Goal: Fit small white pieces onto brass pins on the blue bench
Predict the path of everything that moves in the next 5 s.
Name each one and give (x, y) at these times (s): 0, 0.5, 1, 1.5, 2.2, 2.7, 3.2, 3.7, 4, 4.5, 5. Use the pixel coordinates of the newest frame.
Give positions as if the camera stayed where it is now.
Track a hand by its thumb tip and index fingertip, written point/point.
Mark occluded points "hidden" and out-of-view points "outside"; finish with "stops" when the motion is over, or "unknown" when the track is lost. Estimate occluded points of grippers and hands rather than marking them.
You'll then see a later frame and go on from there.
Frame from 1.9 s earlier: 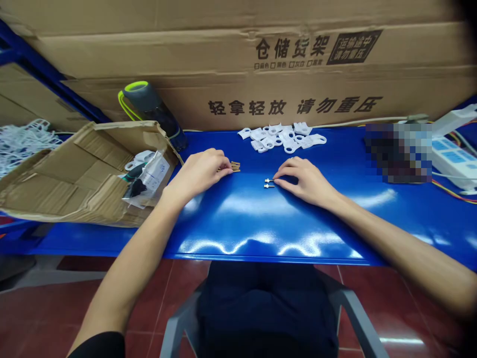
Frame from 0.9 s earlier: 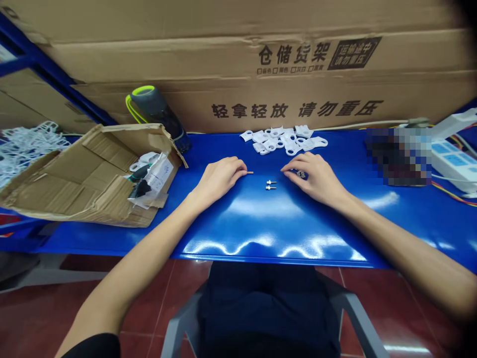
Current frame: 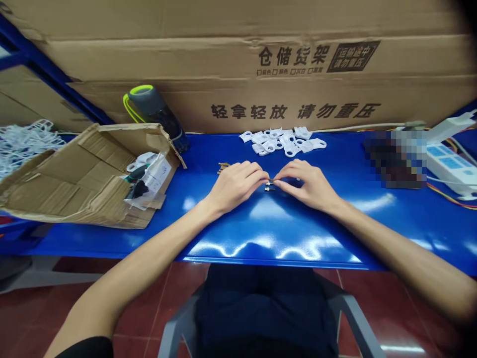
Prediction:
small white piece: hidden hidden hidden (281, 174) (273, 178) (271, 180) (271, 183) (270, 182) (269, 183) (267, 178) (269, 179)
left hand: (268, 182)/(265, 179) (266, 179)/(265, 178) (263, 176)/(263, 176) (264, 176)/(264, 176) (268, 179)/(268, 181) (270, 182)/(269, 183) (270, 185)/(269, 186) (269, 185)/(268, 183) (268, 185)/(267, 184) (262, 179)/(262, 174) (236, 169)/(238, 170)
right hand: (276, 183)/(273, 185) (283, 176)/(278, 177) (290, 171)/(288, 171) (284, 174)/(280, 175) (282, 180)/(275, 181) (280, 182)/(273, 182) (277, 186)/(270, 186) (275, 184)/(272, 183) (274, 185)/(270, 186) (278, 179)/(277, 181) (278, 179)/(278, 183)

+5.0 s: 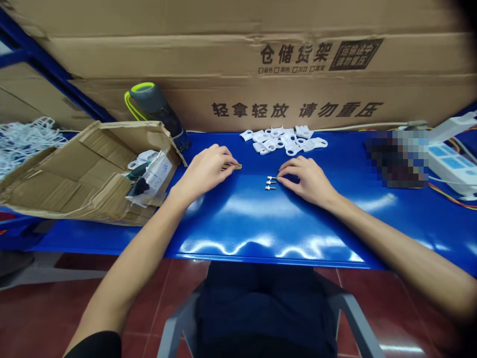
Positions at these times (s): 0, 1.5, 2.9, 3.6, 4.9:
brass pin: (237, 167) (255, 178) (272, 178) (272, 176) (275, 175)
small white piece: hidden (295, 163) (276, 178) stops
left hand: (237, 168)/(239, 169) (249, 178)/(248, 180) (269, 179)/(267, 180) (268, 176)/(267, 178) (272, 176)/(271, 179)
right hand: (279, 178)/(279, 182) (298, 168)/(296, 170) (277, 179)/(279, 179) (277, 179)/(276, 177) (279, 179)/(280, 175)

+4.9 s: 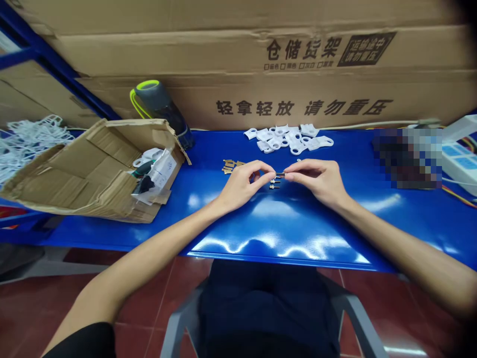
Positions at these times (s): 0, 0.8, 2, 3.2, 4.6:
left hand: (277, 175)/(275, 177) (279, 177)/(277, 178) (280, 181)/(279, 181) (280, 190)/(281, 189) (270, 174)/(275, 173)
right hand: (284, 177)/(285, 173) (285, 183)/(290, 178) (287, 189)/(290, 185) (281, 183)/(284, 181) (285, 174)/(283, 176)

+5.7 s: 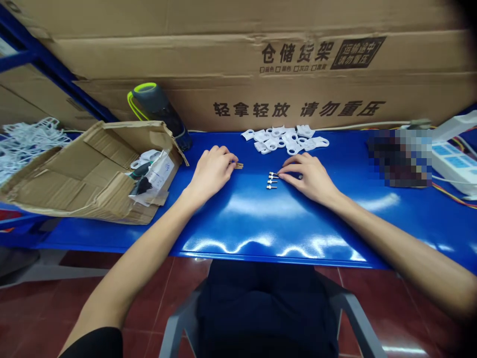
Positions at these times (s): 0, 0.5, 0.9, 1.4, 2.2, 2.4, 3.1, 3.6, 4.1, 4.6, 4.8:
brass pin with white collar: (271, 187) (271, 187) (271, 187) (271, 187) (265, 189) (243, 196) (217, 202) stops
brass pin: hidden hidden hidden hidden hidden hidden hidden (231, 164) (260, 176) (267, 183) (268, 182)
left hand: (237, 162)/(238, 164) (260, 181)/(263, 163) (263, 183)/(263, 165) (261, 182)/(264, 164) (241, 153)/(243, 137) (236, 149)/(240, 134) (238, 165)/(239, 163) (228, 167)/(234, 169) (252, 179)/(257, 177) (265, 181)/(263, 182) (265, 180)/(263, 181)
right hand: (280, 174)/(277, 176) (280, 188)/(280, 155) unknown

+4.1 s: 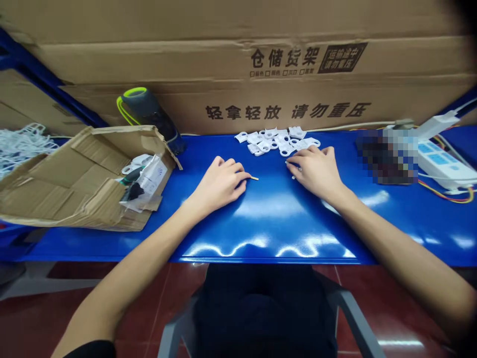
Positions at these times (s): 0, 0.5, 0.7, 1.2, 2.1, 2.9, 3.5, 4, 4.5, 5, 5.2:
brass pin: (254, 178) (261, 184) (262, 184) (263, 182) (262, 175) (262, 177) (261, 175) (261, 187) (263, 191) (263, 199) (262, 198)
brass pin: hidden hidden hidden hidden hidden hidden hidden hidden (236, 168) (238, 169) (247, 175)
small white piece: hidden (276, 163) (275, 162) (276, 165) (266, 174) (266, 177) (263, 175) (261, 187) (261, 191) (261, 199) (260, 198)
left hand: (246, 181)/(251, 179) (258, 183)/(257, 183) (259, 182)/(257, 182) (259, 182)/(258, 183) (259, 177)/(257, 179) (260, 178)/(256, 176) (259, 177)/(256, 177) (251, 175)/(248, 173) (232, 167)/(232, 169) (234, 170)/(236, 170) (242, 174)/(242, 176)
right hand: (290, 162)/(288, 164) (283, 164)/(279, 159) (279, 163)/(275, 162) (278, 167)/(273, 168) (266, 177)/(266, 176) (266, 177)/(265, 180) (265, 177)/(263, 177) (264, 186)/(264, 189) (266, 191)/(266, 194) (266, 200)/(263, 198) (265, 199)/(263, 196)

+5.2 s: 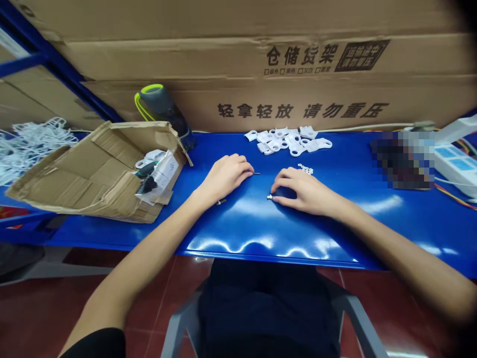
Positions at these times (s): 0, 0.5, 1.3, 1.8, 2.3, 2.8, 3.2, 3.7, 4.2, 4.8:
brass pin: (256, 173) (271, 180) (271, 180) (269, 174) (269, 174) (272, 176) (272, 177) (273, 179) (271, 179) (271, 191)
small white piece: hidden hidden hidden hidden (295, 167) (276, 176) (275, 178) (274, 179) (271, 179) (270, 191)
left hand: (251, 172)/(252, 174) (267, 180)/(266, 179) (270, 182)/(266, 180) (266, 176)/(264, 175) (266, 176)/(263, 176) (269, 178)/(264, 178) (272, 179)/(266, 180) (274, 180)/(270, 181) (272, 182)/(269, 181) (256, 177)/(257, 177)
right hand: (274, 198)/(272, 195) (277, 183)/(273, 182) (277, 183)/(275, 183) (301, 162)/(297, 163) (296, 166)/(295, 169) (278, 178)/(274, 177) (274, 180)/(275, 179) (273, 180)/(275, 179) (273, 180)/(273, 183) (273, 191)/(272, 193)

